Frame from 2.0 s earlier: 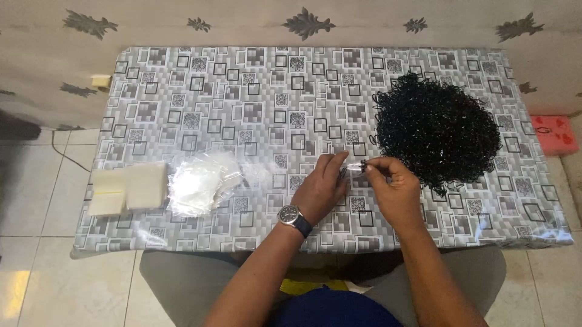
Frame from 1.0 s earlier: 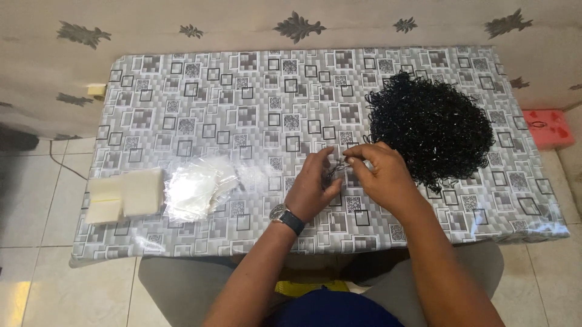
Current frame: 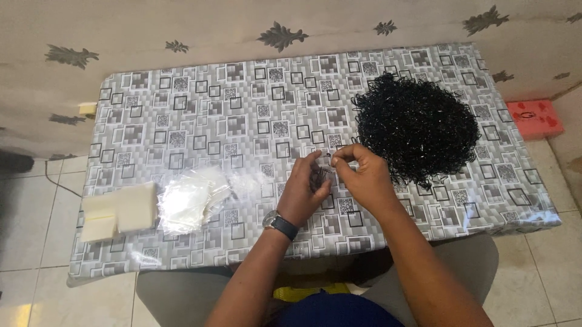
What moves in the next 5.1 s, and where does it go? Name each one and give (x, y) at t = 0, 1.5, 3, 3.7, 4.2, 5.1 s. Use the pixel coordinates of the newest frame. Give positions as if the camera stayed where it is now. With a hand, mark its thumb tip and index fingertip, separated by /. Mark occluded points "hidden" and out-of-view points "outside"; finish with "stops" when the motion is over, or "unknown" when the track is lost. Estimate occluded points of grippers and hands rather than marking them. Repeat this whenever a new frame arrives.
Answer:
small clear plastic bag: (319, 174) (316, 175) (311, 172) (311, 174) (313, 174) (307, 169)
left hand: (329, 184)/(320, 152) (328, 185)/(316, 153) (326, 182)/(316, 162) (329, 184)/(321, 163) (329, 184)/(321, 162) (320, 175)/(311, 158)
right hand: (336, 162)/(333, 156) (343, 156)/(342, 148) (367, 155)/(367, 150) (335, 159)/(328, 156) (330, 158)/(321, 160) (338, 174)/(332, 169)

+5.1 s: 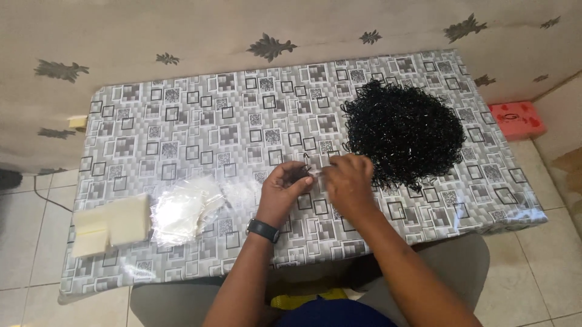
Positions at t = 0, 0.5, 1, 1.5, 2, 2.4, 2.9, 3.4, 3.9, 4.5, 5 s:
left hand: (311, 180)/(302, 163) (321, 191)/(315, 172) (318, 191)/(314, 171) (320, 190)/(315, 169) (319, 190)/(313, 170) (314, 183)/(310, 170) (319, 187)/(312, 170) stops
right hand: (330, 178)/(323, 174) (348, 156)/(346, 151) (318, 169)/(311, 163) (324, 167)/(317, 156) (327, 166)/(314, 165) (337, 177)/(332, 169) (355, 158)/(355, 151) (319, 166)/(309, 164) (339, 165)/(325, 152) (361, 158)/(359, 155) (321, 170)/(315, 169)

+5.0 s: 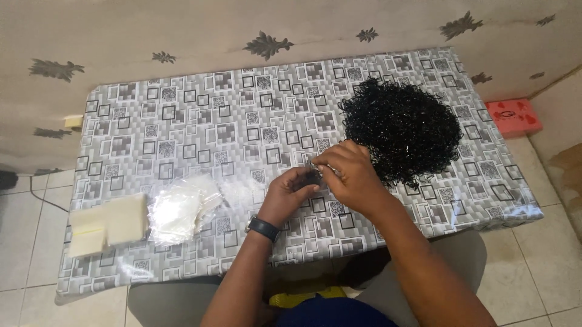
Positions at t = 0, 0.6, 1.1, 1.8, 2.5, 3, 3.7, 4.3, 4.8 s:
left hand: (319, 187)/(315, 170) (312, 180)/(310, 169) (319, 186)/(315, 168) (318, 185)/(312, 165) (318, 191)/(315, 168) (319, 193)/(316, 169) (318, 189)/(310, 164) (321, 196)/(314, 164) (321, 194)/(311, 159)
right hand: (322, 168)/(316, 167) (353, 159)/(352, 144) (338, 163)/(327, 155) (358, 163)/(356, 159) (321, 170)/(316, 168) (326, 168)/(314, 169) (329, 201)/(330, 198) (316, 166)/(311, 166) (331, 165)/(325, 151)

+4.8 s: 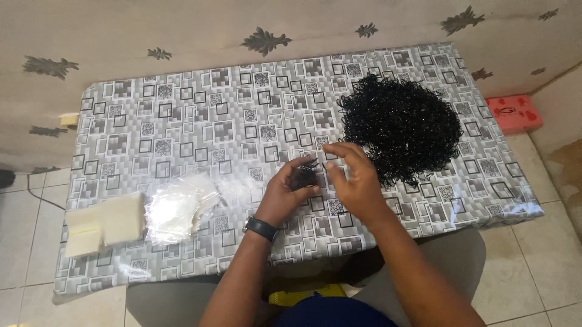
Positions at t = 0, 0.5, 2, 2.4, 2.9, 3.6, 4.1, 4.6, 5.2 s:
small clear plastic bag: (304, 176) (301, 176) (219, 119) (169, 90) (177, 76) (179, 86) stops
small clear plastic bag: hidden hidden hidden hidden hidden hidden hidden (177, 215) (238, 194)
left hand: (320, 192)/(310, 157) (318, 190)/(305, 158) (233, 114)/(223, 111) (175, 86)/(162, 84) (203, 95)/(189, 90) (196, 202)/(178, 181) (194, 212)/(189, 205) (176, 210)/(176, 208) (235, 185)/(225, 176)
right hand: (330, 164)/(323, 149) (328, 174)/(327, 160) (325, 174)/(327, 160) (320, 172)/(320, 154) (321, 170)/(322, 151) (359, 167)/(371, 150) (304, 184)/(305, 161) (376, 156)/(375, 150) (363, 155)/(367, 143)

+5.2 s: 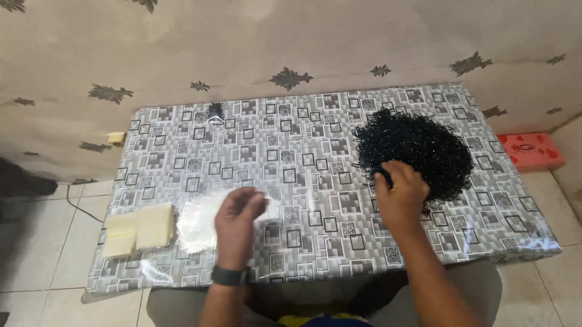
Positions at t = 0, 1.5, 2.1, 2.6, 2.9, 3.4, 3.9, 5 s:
small clear plastic bag: (264, 205) (333, 200) (331, 200) (320, 189) stops
left hand: (262, 197)/(254, 189) (328, 207)/(330, 190) (344, 215)/(332, 177) (335, 196)/(324, 172) (333, 197)/(322, 172) (333, 198)/(325, 174) stops
right hand: (378, 178)/(381, 167) (339, 204)/(334, 200) (349, 205)/(338, 200) (392, 174)/(395, 168) (368, 174)/(369, 170) (347, 180)/(343, 178) (344, 173)/(338, 170) (365, 180)/(366, 171)

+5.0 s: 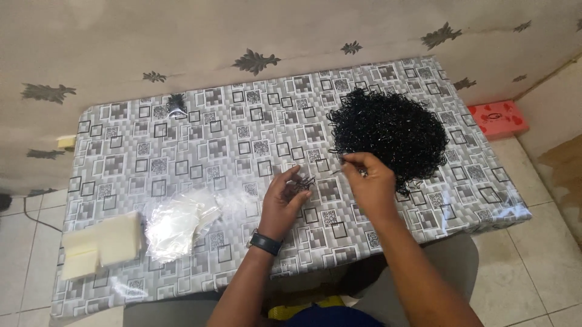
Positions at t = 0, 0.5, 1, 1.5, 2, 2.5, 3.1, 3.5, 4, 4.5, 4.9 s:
small clear plastic bag: (296, 186) (298, 186) (299, 186) (301, 191) (299, 190) (292, 186) (294, 187) (296, 187) (284, 182) (280, 182) (290, 186)
left hand: (310, 194)/(297, 166) (310, 194)/(298, 166) (311, 195)/(300, 167) (319, 204)/(304, 166) (315, 201)/(303, 168) (311, 194)/(292, 165) (312, 195)/(294, 167) (311, 195)/(294, 166) (303, 189)/(279, 163) (299, 189)/(275, 164) (305, 194)/(286, 166)
right hand: (341, 169)/(342, 159) (327, 167)/(323, 160) (321, 173)/(315, 167) (317, 172)/(314, 167) (315, 176)/(310, 166) (318, 190)/(314, 182) (347, 166)/(347, 161) (313, 166)/(305, 165) (307, 210)/(306, 183) (340, 172)/(341, 161) (358, 171)/(361, 162)

